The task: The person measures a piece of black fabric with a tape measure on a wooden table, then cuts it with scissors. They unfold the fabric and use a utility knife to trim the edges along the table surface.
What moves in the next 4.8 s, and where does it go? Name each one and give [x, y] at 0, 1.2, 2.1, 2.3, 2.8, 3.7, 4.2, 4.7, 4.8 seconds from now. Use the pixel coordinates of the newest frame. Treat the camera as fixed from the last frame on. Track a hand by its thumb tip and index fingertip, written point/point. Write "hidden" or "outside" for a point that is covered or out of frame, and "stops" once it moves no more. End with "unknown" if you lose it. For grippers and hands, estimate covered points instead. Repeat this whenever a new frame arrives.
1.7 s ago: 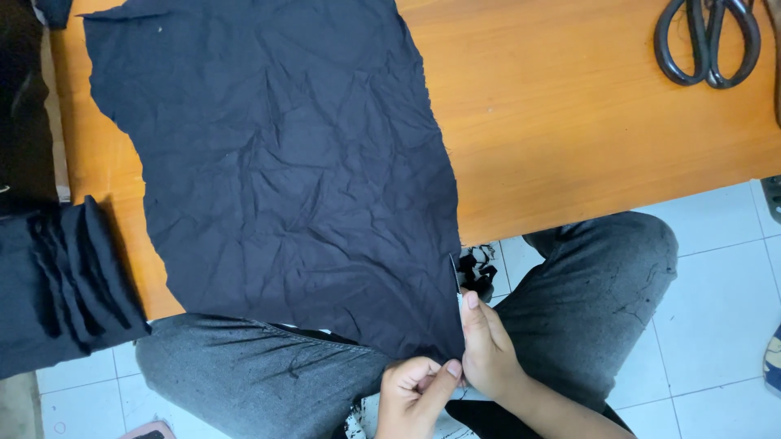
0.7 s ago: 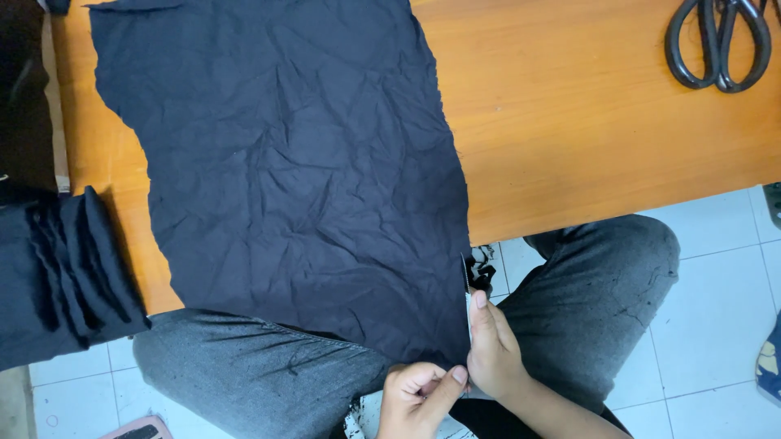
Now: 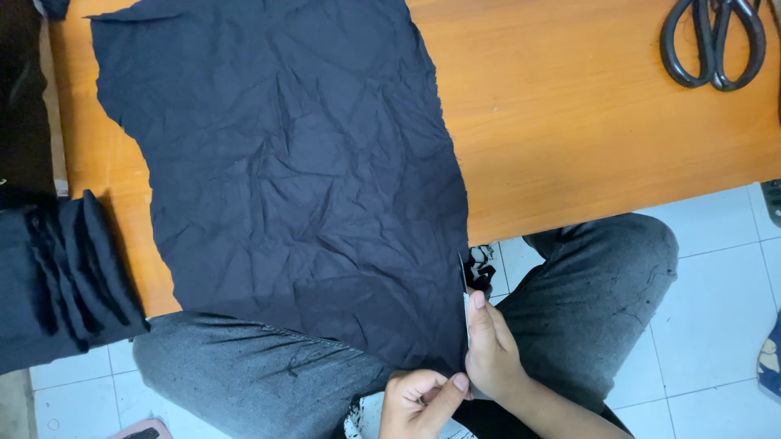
wrinkled black fabric piece: [303, 173] [305, 178] [307, 178] [307, 177] [308, 180] [311, 182] [311, 185] stops
left hand: [468, 379]/[474, 396] [475, 387]/[480, 404] [473, 391]/[476, 411] [473, 392]/[477, 412] [474, 394]/[476, 416] [472, 397]/[474, 419] stops

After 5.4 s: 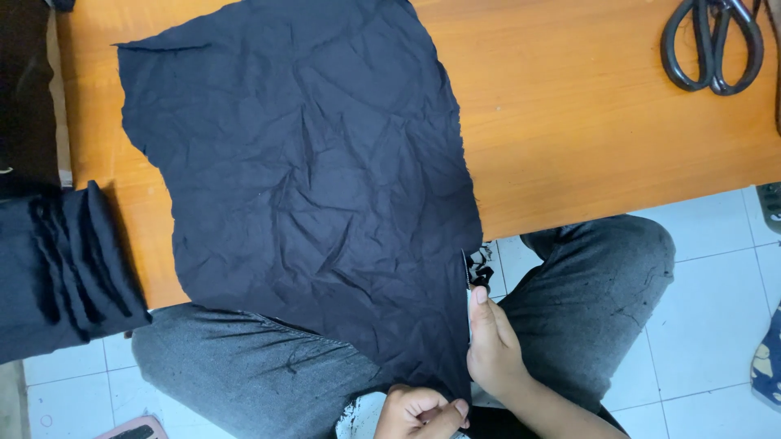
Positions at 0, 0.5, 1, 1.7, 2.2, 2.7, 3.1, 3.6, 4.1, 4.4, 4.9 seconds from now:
wrinkled black fabric piece: [318, 189] [320, 194] [322, 196] [324, 203] [326, 207] [327, 209] [329, 213] [330, 221] [332, 231] [332, 232] [334, 239]
left hand: [470, 405]/[469, 429] [468, 408]/[464, 432] [469, 411]/[460, 438] [469, 418]/outside [461, 421]/outside [459, 421]/outside [450, 422]/outside [462, 429]/outside [471, 437]/outside [458, 433]/[412, 435] [432, 437]/[417, 438]
right hand: [478, 293]/[478, 332] [479, 294]/[479, 333] [479, 293]/[480, 332] [477, 292]/[480, 331] [478, 292]/[481, 333] [479, 291]/[483, 333] [479, 287]/[456, 324] [481, 288]/[465, 334] [479, 289]/[465, 332] [477, 288]/[475, 334] [478, 290]/[479, 335]

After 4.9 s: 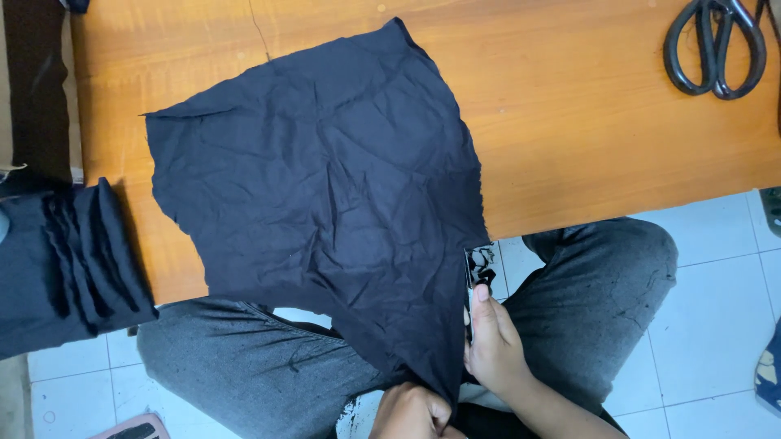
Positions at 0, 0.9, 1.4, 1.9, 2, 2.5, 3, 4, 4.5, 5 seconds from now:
wrinkled black fabric piece: [338, 237] [337, 233] [337, 233] [340, 230] [342, 230] [344, 232] [344, 248] [351, 211] [331, 220] [333, 221]
left hand: [433, 433]/[417, 435] [460, 263]/[431, 276] [408, 271]/[406, 288] [384, 271]/[376, 277] [381, 280]/[376, 281] [365, 313]/[388, 302] [415, 333]/[396, 342] [429, 187]/[421, 104] [441, 249]/[446, 175] [435, 259]/[446, 173]
right hand: [480, 287]/[480, 332] [482, 285]/[460, 328] [483, 286]/[460, 323] [482, 286]/[462, 323] [483, 286]/[463, 323] [484, 284]/[464, 322] [483, 283]/[461, 321] [482, 287]/[459, 324] [489, 288]/[463, 324] [496, 281]/[475, 324]

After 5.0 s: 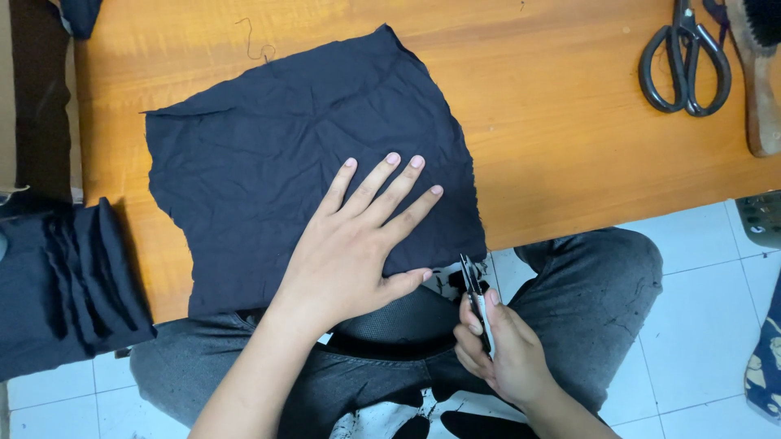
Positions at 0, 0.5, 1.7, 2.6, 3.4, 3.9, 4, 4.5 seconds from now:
wrinkled black fabric piece: [334, 237] [330, 230] [328, 216] [336, 220] [338, 223] [344, 228] stops
small white-handled thread snips: [478, 302] [482, 295] [496, 302] [486, 304] [481, 301] [480, 297] stops
left hand: [432, 271]/[441, 188] [415, 272]/[436, 188] [448, 266]/[447, 266] [452, 286]/[453, 283] [453, 292]/[456, 286] [456, 296]/[459, 291] stops
right hand: [490, 292]/[472, 334] [494, 279]/[476, 331] [506, 290]/[489, 341] [498, 288]/[477, 339] [493, 288]/[473, 337] [491, 284]/[471, 333] [491, 285]/[470, 334] [487, 281]/[474, 341]

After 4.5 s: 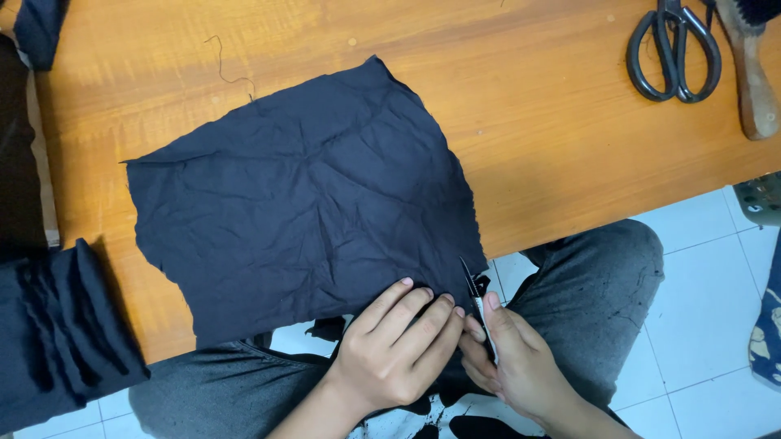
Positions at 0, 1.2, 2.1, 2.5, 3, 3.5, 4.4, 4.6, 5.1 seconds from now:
wrinkled black fabric piece: [333, 268] [337, 275] [337, 279] [337, 282] [337, 282] [339, 284] [337, 279] [336, 279] [330, 279]
left hand: [457, 324]/[457, 316] [456, 337]/[458, 326] [452, 342]/[457, 336] [452, 346]/[456, 339] [451, 345]/[453, 342] [452, 343]/[453, 343] [443, 288]/[418, 194] [444, 291]/[416, 193] [431, 269]/[410, 192]
right hand: [487, 292]/[478, 355] [488, 293]/[476, 351] [486, 289]/[478, 345] [484, 287]/[481, 346] [485, 283]/[476, 338] [491, 288]/[476, 340] [491, 287]/[473, 338] [490, 292]/[472, 343] [486, 297]/[470, 348]

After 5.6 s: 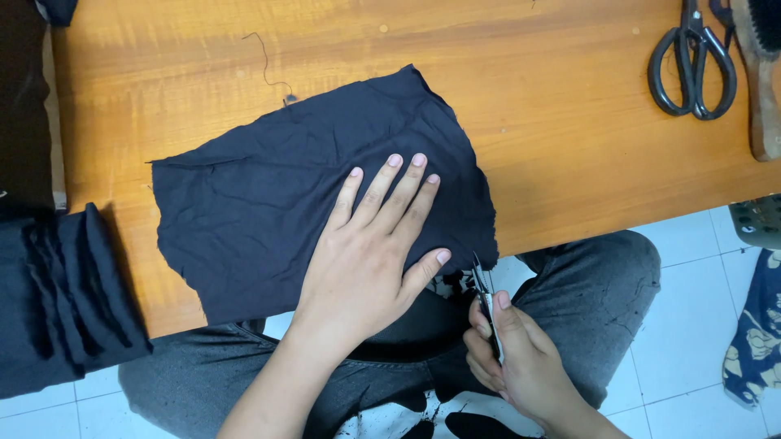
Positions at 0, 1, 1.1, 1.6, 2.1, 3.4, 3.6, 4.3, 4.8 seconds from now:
small white-handled thread snips: [488, 302] [485, 293] [484, 289] [484, 286] [495, 298] [483, 279] [481, 277] [480, 275] [485, 307]
left hand: [449, 252]/[436, 178] [453, 258]/[437, 177] [453, 259]/[437, 177] [456, 261]/[439, 179] [456, 269]/[443, 181] [439, 269]/[445, 274] [441, 271]/[442, 278] [441, 274]/[439, 282] [457, 306]/[444, 300]
right hand: [498, 290]/[479, 339] [496, 280]/[477, 328] [494, 278]/[476, 325] [496, 274]/[476, 321] [505, 281]/[488, 336] [492, 264]/[473, 314] [491, 263]/[471, 312] [489, 262]/[471, 311] [498, 293]/[477, 344]

